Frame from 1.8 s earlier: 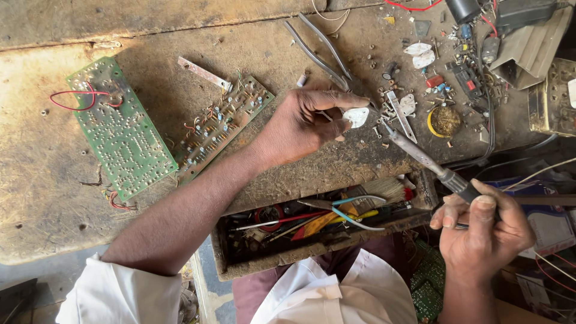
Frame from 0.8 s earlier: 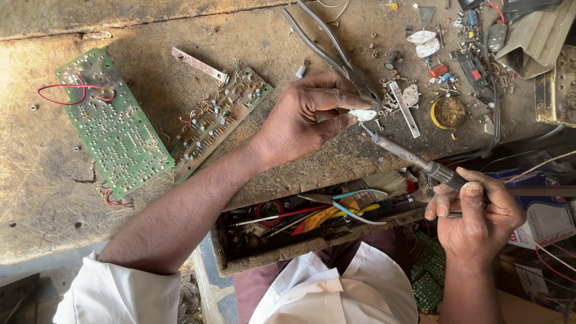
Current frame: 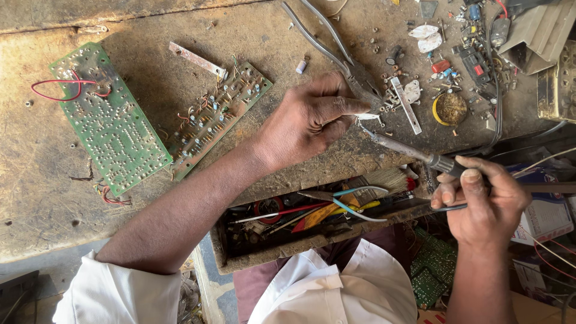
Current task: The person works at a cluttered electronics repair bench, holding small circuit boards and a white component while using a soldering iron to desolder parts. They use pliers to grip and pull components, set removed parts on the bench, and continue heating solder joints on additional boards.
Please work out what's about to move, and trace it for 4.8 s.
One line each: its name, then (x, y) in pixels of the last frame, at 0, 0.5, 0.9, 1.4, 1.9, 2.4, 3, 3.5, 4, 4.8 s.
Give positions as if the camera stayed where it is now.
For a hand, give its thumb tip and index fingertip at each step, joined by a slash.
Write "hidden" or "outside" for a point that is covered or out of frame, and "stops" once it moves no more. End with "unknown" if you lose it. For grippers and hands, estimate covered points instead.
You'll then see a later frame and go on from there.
soldering iron: (428, 159) (435, 145) (436, 141) (435, 142) (437, 144) (432, 142) (423, 147) (414, 148) (425, 169) (493, 212)
white diamond-shaped transistor: (366, 116) (365, 118) (366, 117) (362, 119) (360, 117) (362, 112) (356, 99) (350, 97) (360, 114) (369, 173)
left hand: (348, 126)/(369, 108) (344, 130)/(366, 110) (339, 133)/(366, 108) (335, 141)/(361, 110) (334, 138)/(358, 108) (340, 122)/(364, 103) (349, 111)/(355, 97) (348, 109)/(355, 89) (354, 126)/(366, 105) (364, 178)/(369, 169)
right hand: (470, 174)/(459, 166) (477, 157)/(471, 149) (480, 153)/(477, 143) (482, 153)/(482, 140) (487, 157)/(484, 142) (482, 144)/(468, 142) (463, 151)/(447, 145) (452, 156)/(441, 157) (466, 181)/(448, 175) (550, 240)/(518, 232)

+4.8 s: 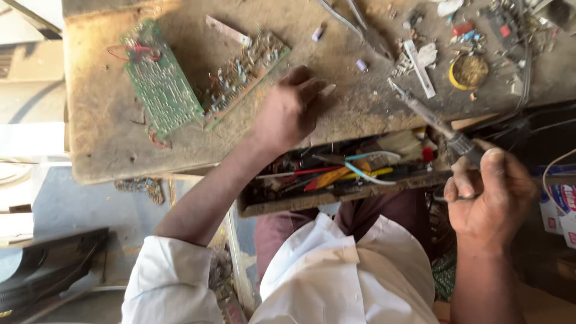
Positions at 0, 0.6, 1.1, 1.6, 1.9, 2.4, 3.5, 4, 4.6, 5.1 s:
soldering iron: (448, 135) (460, 107) (421, 88) (409, 81) (407, 83) (414, 87) (514, 19) (500, 15) stops
white diamond-shaped transistor: (327, 91) (366, 41) (354, 32) (356, 37) (355, 39) (347, 42) (344, 49) (347, 51) (349, 46) (345, 45)
left hand: (323, 96)/(327, 87) (357, 41)/(369, 21) (342, 28)/(355, 13) (341, 36)/(351, 20) (340, 36)/(351, 19) (326, 41)/(344, 24) (331, 34)/(343, 28) (328, 29)/(344, 26) (328, 51)/(343, 29) (329, 48)/(341, 25)
right hand: (494, 156)/(471, 154) (508, 129)/(487, 125) (461, 107)/(448, 104) (445, 100)/(437, 94) (443, 101)/(436, 95) (456, 106)/(448, 100) (510, 42)/(527, 29) (335, 53)/(341, 16) (340, 58)/(343, 28) (334, 55)/(335, 21)

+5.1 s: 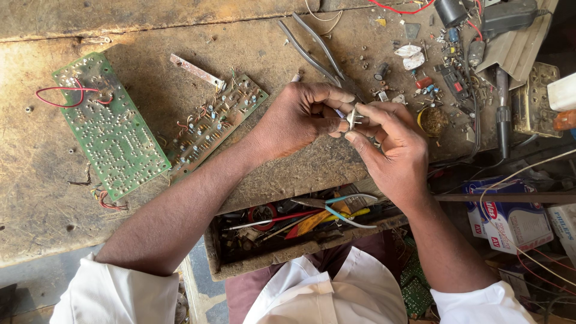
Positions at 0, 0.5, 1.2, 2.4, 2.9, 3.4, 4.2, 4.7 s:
white diamond-shaped transistor: (353, 118) (350, 117) (381, 45) stops
white diamond-shaped transistor: (399, 100) (399, 100) (399, 100) (359, 129) (361, 131) (357, 127) (354, 124) (352, 118)
round yellow flux tin: (432, 120) (432, 120) (432, 120) (432, 120) (432, 120) (432, 120) (428, 121) (363, 127)
left hand: (342, 125)/(355, 103) (337, 116)/(352, 96) (320, 95)/(326, 75) (352, 139)/(363, 122) (350, 143)/(363, 124) (350, 138)/(361, 120) (349, 133)/(357, 114) (351, 129)/(355, 110)
right hand: (352, 135)/(359, 107) (361, 119)/(361, 111) (381, 32)/(377, 23) (369, 130)/(372, 120) (368, 135)/(376, 120) (399, 128)/(419, 109) (415, 135)/(454, 104) (355, 143)/(391, 105)

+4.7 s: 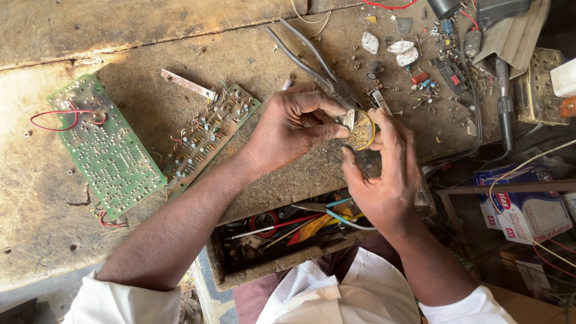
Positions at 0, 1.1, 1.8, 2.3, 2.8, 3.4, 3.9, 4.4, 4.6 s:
soldering iron: (505, 100) (505, 100) (514, 107) (552, 132) (448, 155) (438, 155) (437, 152) (432, 151) (431, 150)
white diamond-shaped transistor: (348, 120) (348, 122) (349, 138) (350, 139) (346, 144) (344, 152) stops
round yellow flux tin: (358, 130) (439, 117) stops
left hand: (343, 134)/(346, 114) (340, 134)/(348, 117) (340, 147)/(349, 130) (339, 142)/(351, 128) (340, 144)/(350, 132) (340, 151)/(349, 139) (340, 152)/(348, 145) (341, 150)/(354, 147) (337, 148)/(353, 146)
right hand: (349, 148)/(381, 108) (421, 130)/(475, 101) (508, 142)/(523, 135) outside/(575, 170) (496, 158)/(496, 151) (487, 159)/(487, 145) (486, 153)/(486, 146) (478, 149)/(475, 141) (475, 149)/(473, 139)

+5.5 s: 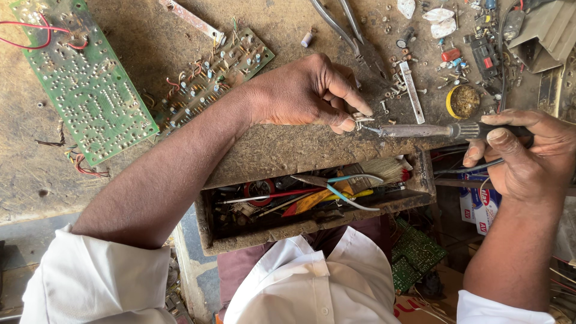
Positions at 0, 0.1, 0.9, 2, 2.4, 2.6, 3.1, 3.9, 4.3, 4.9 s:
soldering iron: (452, 131) (452, 130) (449, 133) (449, 135) (455, 137) (495, 151) (473, 158) (458, 144) (453, 146) (449, 146)
white diamond-shaped transistor: (361, 119) (362, 118) (360, 122) (364, 120) (373, 98) (370, 71) (370, 77) (373, 100) (372, 105) (367, 117)
left hand: (351, 132)/(371, 114) (350, 131)/(370, 112) (349, 134)/(368, 116) (352, 132)/(371, 116) (357, 115)/(377, 94) (364, 89)/(383, 66) (359, 94)/(379, 70) (357, 114)/(382, 93) (354, 119)/(380, 101) (349, 126)/(376, 113)
right hand: (497, 134)/(495, 128) (498, 134)/(497, 127) (493, 136)/(491, 127) (489, 138)/(486, 130) (496, 139)/(493, 136) (543, 180)/(546, 165) (493, 184)/(504, 172) (499, 163)/(494, 161) (494, 162)/(490, 156) (497, 156)/(487, 147)

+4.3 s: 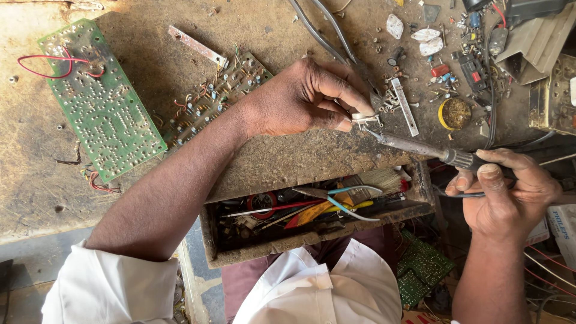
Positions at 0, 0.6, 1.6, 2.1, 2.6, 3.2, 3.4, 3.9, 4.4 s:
soldering iron: (446, 155) (443, 155) (504, 176) (444, 161) (435, 161) (432, 159) (439, 159) (430, 160) (426, 161)
white diamond-shaped transistor: (364, 118) (361, 129) (360, 98) (360, 103) (355, 111) (354, 111) (355, 107) (360, 101) (358, 100)
left hand: (348, 131)/(371, 114) (344, 138)/(369, 125) (352, 116)/(367, 96) (347, 112)/(364, 95) (354, 111)/(361, 106) (350, 106)/(361, 103) (347, 101)/(361, 94) (346, 99)/(362, 83) (343, 103)/(363, 81)
right hand: (487, 169)/(483, 164) (489, 163)/(479, 155) (526, 211)/(531, 195) (480, 183)/(475, 173) (472, 184)/(466, 175) (466, 181)/(464, 173) (471, 184)/(471, 174) (459, 185)/(464, 175) (447, 187)/(463, 177)

